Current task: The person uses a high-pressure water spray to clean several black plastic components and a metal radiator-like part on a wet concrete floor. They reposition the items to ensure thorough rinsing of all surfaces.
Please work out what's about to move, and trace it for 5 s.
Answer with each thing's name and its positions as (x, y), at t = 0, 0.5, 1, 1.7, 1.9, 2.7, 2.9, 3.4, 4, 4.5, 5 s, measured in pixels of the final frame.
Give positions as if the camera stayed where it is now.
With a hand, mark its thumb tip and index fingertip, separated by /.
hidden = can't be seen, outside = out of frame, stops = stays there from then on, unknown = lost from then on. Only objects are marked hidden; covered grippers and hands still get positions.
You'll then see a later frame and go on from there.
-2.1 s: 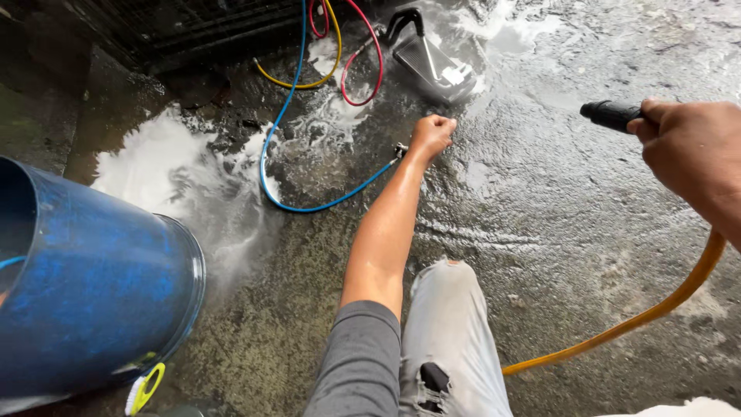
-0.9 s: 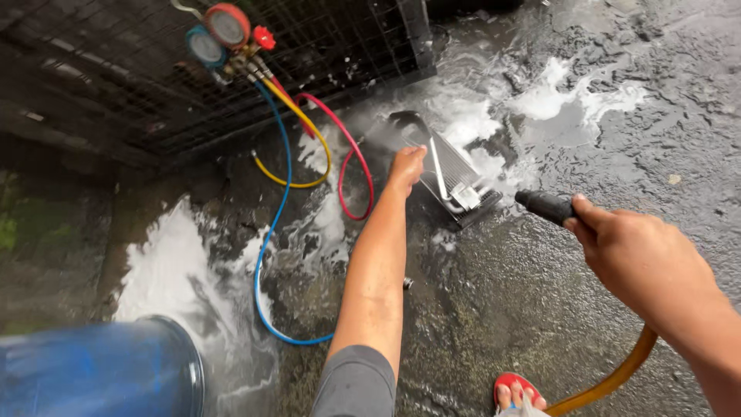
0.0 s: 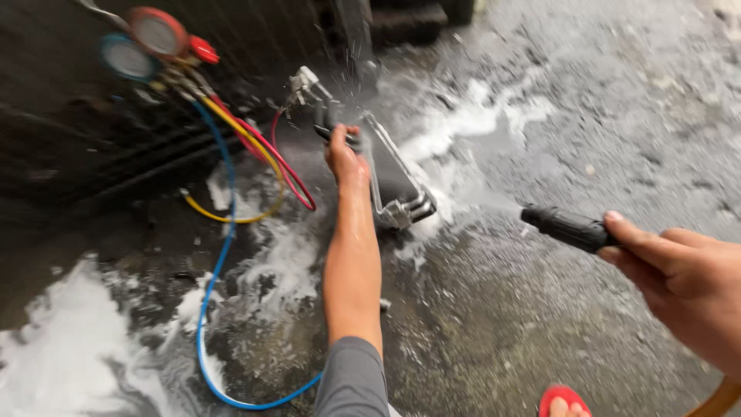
black spray nozzle with orange hose: (570, 228) (422, 201) (432, 185) (361, 114) (354, 108) (431, 192) (428, 184) (420, 176) (426, 187) (427, 195) (433, 184)
finned metal evaporator core with black pipes: (388, 176) (339, 178) (342, 187) (335, 188) (334, 185) (333, 184) (334, 186) stops
left hand: (339, 126)/(340, 125) (323, 172)/(316, 158) (324, 173)/(309, 159) (319, 173)/(305, 165) (314, 175)/(305, 172) (306, 175)/(304, 173) (307, 177)/(305, 176) stops
right hand: (607, 257)/(607, 223) (437, 201)/(462, 217) (466, 195)/(471, 194) (380, 111)/(399, 113) (379, 111)/(391, 107) (442, 190)/(452, 191) (440, 187)/(451, 189) (441, 185)/(446, 184) (443, 191)/(446, 189) (443, 197)/(445, 193) (451, 189)/(450, 181)

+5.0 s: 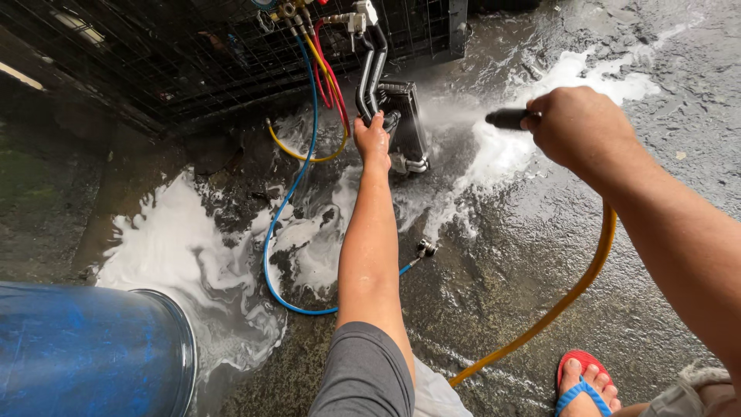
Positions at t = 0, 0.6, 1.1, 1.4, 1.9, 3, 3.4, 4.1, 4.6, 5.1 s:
black spray nozzle with orange hose: (509, 118) (477, 105) (394, 81) (386, 82) (401, 90) (527, 155) (564, 157) (659, 160) (606, 174) (544, 181)
finned metal evaporator core with black pipes: (404, 125) (396, 140) (393, 138) (392, 138) (397, 138) (416, 129) (424, 132) (515, 104) (420, 134) (435, 126)
left hand: (380, 112)/(376, 112) (374, 126)/(364, 124) (367, 130)/(360, 130) (366, 129)/(360, 129) (364, 119)/(362, 124) (402, 101)/(402, 109) (405, 89)/(410, 98) (504, 53)/(506, 47) (444, 89)/(436, 86) (425, 92)/(420, 89)
right hand: (529, 125)/(529, 118) (504, 108)/(517, 110) (421, 65)/(419, 66) (409, 72)/(411, 67) (431, 72)/(431, 76) (544, 166)/(553, 157) (586, 175)/(620, 194) (681, 184)/(718, 200) (634, 192)/(667, 210) (561, 196)/(569, 195)

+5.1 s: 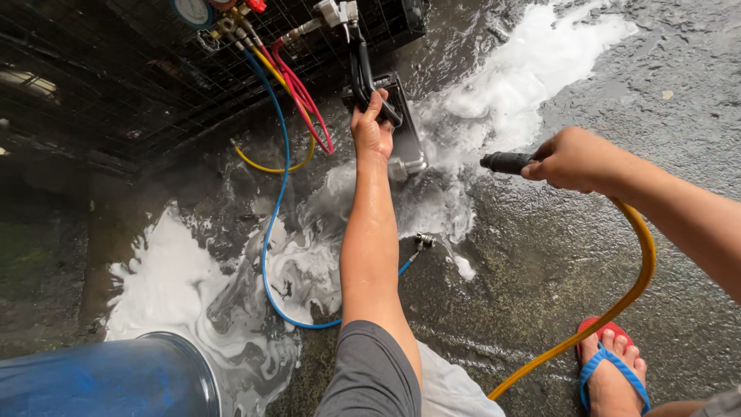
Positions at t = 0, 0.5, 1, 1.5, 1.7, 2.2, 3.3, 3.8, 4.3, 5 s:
black spray nozzle with orange hose: (509, 163) (489, 183) (490, 183) (466, 174) (463, 166) (455, 156) (438, 171) (420, 110) (372, 118) (381, 153)
finned metal evaporator core with black pipes: (396, 125) (402, 124) (357, 159) (334, 182) (333, 184) (335, 177) (335, 184) (335, 172) (330, 182) (325, 181)
left hand: (378, 93)/(373, 90) (386, 87)/(367, 101) (309, 146)/(304, 132) (283, 175)/(265, 168) (284, 170)/(261, 164) (263, 159)/(266, 155) (307, 130)/(298, 116) (290, 126)/(274, 109) (283, 133)/(267, 113) (280, 112)/(271, 115)
right hand: (527, 175)/(536, 173) (516, 193)/(504, 174) (525, 182)/(502, 174) (490, 173)/(474, 168) (489, 170)/(476, 164) (477, 162)/(464, 154) (463, 174)/(454, 155) (458, 119)/(447, 97) (410, 120)/(393, 89) (399, 147)/(396, 143)

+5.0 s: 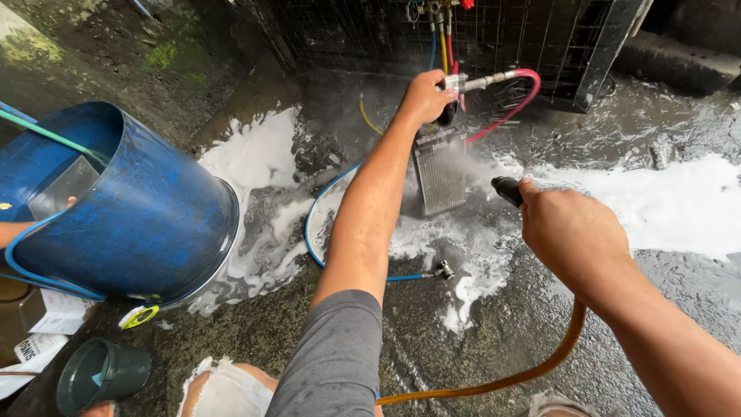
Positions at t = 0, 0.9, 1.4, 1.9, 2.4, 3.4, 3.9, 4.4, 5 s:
black spray nozzle with orange hose: (509, 190) (463, 165) (520, 179) (509, 180) (496, 204) (498, 204) (502, 209) (488, 187) (480, 213)
left hand: (455, 93)/(446, 90) (443, 90)/(436, 89) (438, 81)/(433, 81) stops
right hand: (530, 199)/(529, 193) (486, 173)/(481, 169) (537, 196)/(535, 177) (518, 198)/(533, 187) (517, 215)/(528, 214) (515, 218)/(522, 216) (519, 216)/(524, 215) (505, 207)/(513, 206) (497, 227)/(498, 224)

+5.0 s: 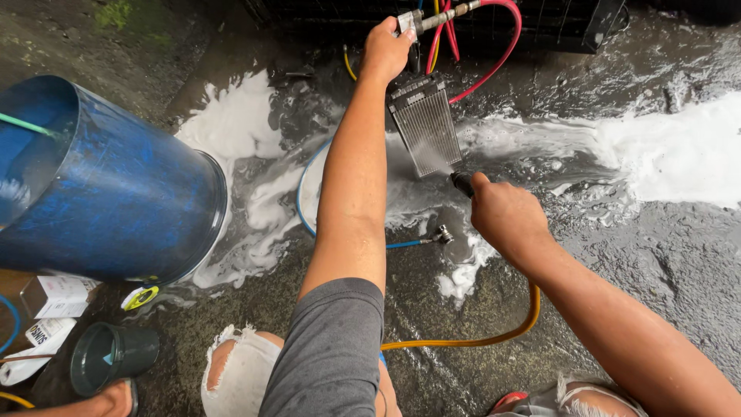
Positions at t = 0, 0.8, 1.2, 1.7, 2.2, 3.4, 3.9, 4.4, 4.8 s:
black spray nozzle with orange hose: (464, 183) (469, 159) (484, 155) (486, 180) (490, 185) (459, 166) (493, 156) (507, 118) (500, 139)
right hand: (483, 198)/(483, 194) (490, 170)/(494, 167) (499, 169)/(509, 168) (506, 187)/(507, 184) (507, 194)/(506, 189) (485, 181)/(493, 182) (507, 167)/(516, 167) (525, 143)/(545, 147) (518, 153)/(533, 160)

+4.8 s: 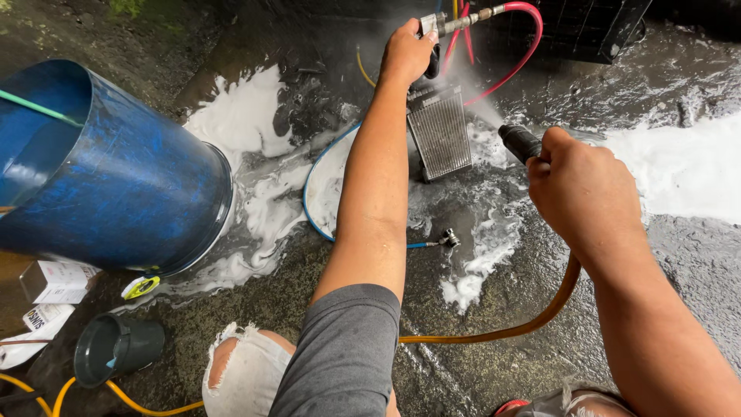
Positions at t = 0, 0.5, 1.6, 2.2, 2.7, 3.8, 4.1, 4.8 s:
black spray nozzle with orange hose: (520, 142) (497, 148) (479, 108) (477, 118) (478, 157) (476, 153) stops
right hand: (537, 159)/(553, 166) (518, 162)/(527, 166) (500, 122)/(511, 119) (499, 132)/(505, 129) (492, 164)/(497, 159) (496, 162)/(498, 161) (494, 161)/(498, 158) (500, 165)/(500, 163)

